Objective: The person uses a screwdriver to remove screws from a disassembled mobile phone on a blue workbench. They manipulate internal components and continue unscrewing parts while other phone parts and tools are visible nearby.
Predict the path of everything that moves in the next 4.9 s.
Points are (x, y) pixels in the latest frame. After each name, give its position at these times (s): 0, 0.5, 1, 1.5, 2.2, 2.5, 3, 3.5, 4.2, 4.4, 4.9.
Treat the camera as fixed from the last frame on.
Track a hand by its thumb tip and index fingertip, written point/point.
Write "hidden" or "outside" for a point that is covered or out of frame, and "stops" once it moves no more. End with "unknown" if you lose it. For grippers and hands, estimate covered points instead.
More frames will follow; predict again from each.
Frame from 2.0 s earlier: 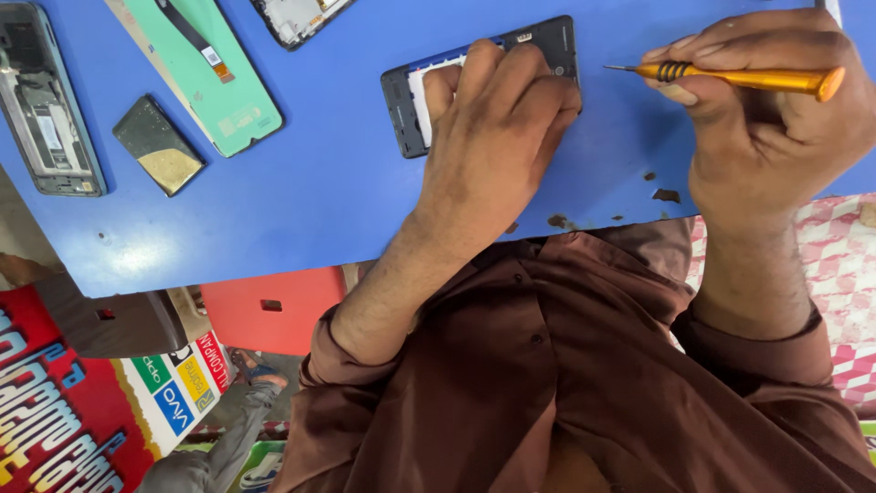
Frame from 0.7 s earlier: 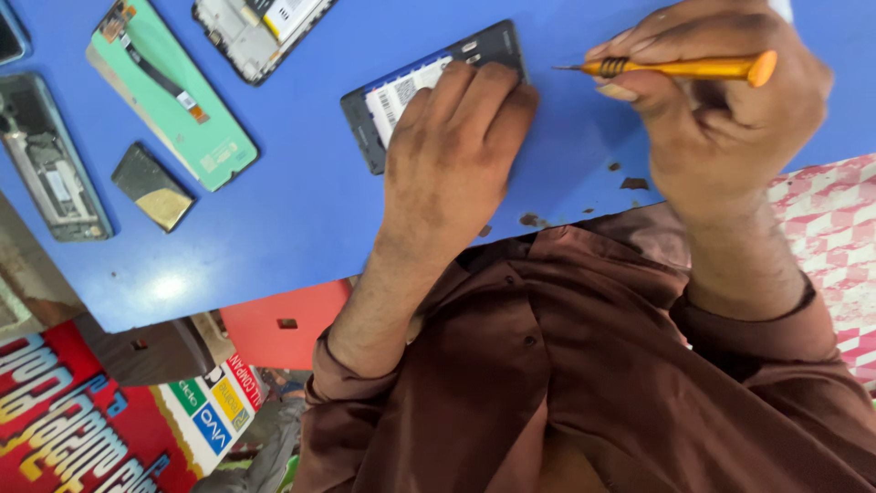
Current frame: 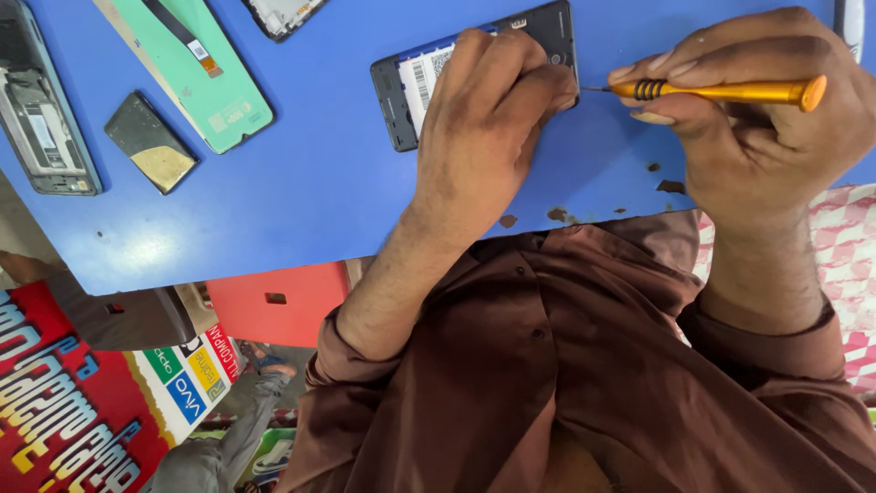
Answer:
orange precision screwdriver: (716, 92) (709, 91) (702, 90) (706, 82) (709, 93) (701, 91) (685, 91) (680, 88) (689, 82) (689, 86) (703, 89)
left hand: (565, 96)/(564, 87) (572, 89)/(566, 80) (571, 89)/(561, 87) (566, 89)/(560, 76) (555, 93)/(550, 73) (511, 113)/(493, 58) (499, 109)/(503, 83) (494, 110)/(499, 85) (541, 130)/(534, 120) (539, 129)/(534, 118) (532, 119)/(520, 91)
right hand: (646, 100)/(689, 74) (638, 107)/(677, 86) (638, 113)/(670, 92) (633, 117)/(664, 96) (634, 113)/(659, 94) (626, 112)/(650, 93) (618, 108)/(639, 91) (613, 104)/(633, 88) (623, 98)/(641, 84) (627, 96)/(643, 84) (644, 94)/(659, 70)

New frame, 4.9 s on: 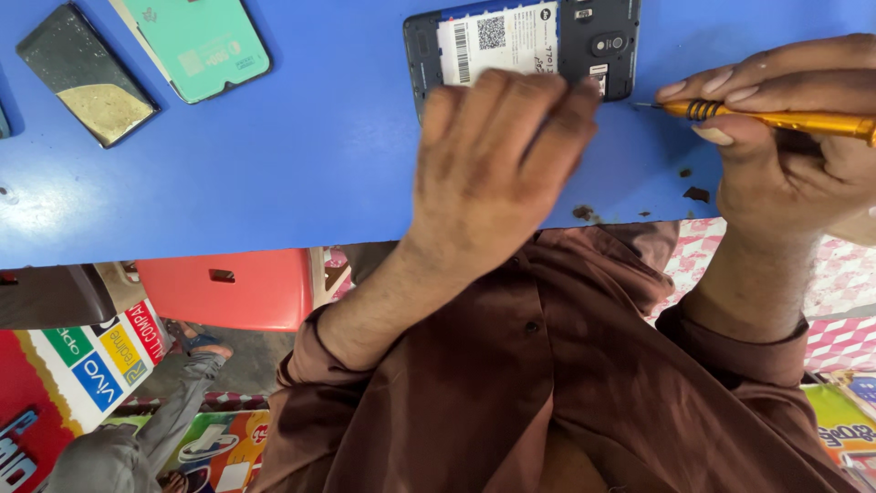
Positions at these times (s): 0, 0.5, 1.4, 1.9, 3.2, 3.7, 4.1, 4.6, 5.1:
orange precision screwdriver: (769, 118) outside outside outside outside outside outside outside outside
left hand: (578, 118)/(582, 86) (520, 161)/(554, 22) (553, 160)/(564, 7) (566, 131)/(578, 0) (562, 118)/(580, 18) (557, 115)/(569, 23) (559, 113)/(567, 25) (561, 109)/(570, 22) (563, 103)/(570, 25)
right hand: (711, 113)/(721, 89) outside outside outside outside outside outside outside outside

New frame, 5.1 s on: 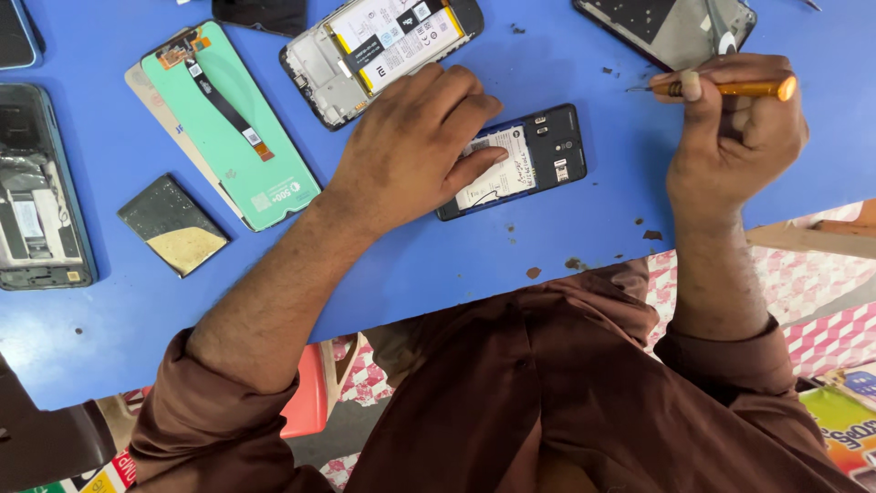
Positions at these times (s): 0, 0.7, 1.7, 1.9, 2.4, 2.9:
orange precision screwdriver: (723, 89) (784, 97) (691, 142) (680, 139) (677, 148) (684, 144)
left hand: (500, 159)/(489, 111) (538, 148)/(557, 123) (567, 126)/(568, 119) (558, 128)/(557, 122) (559, 121)/(555, 123) (568, 123)/(561, 123)
right hand: (701, 69)/(707, 83) (777, 75)/(770, 91) (670, 133)/(675, 129) (658, 128)/(671, 123) (657, 129)/(674, 122) (664, 129)/(664, 119)

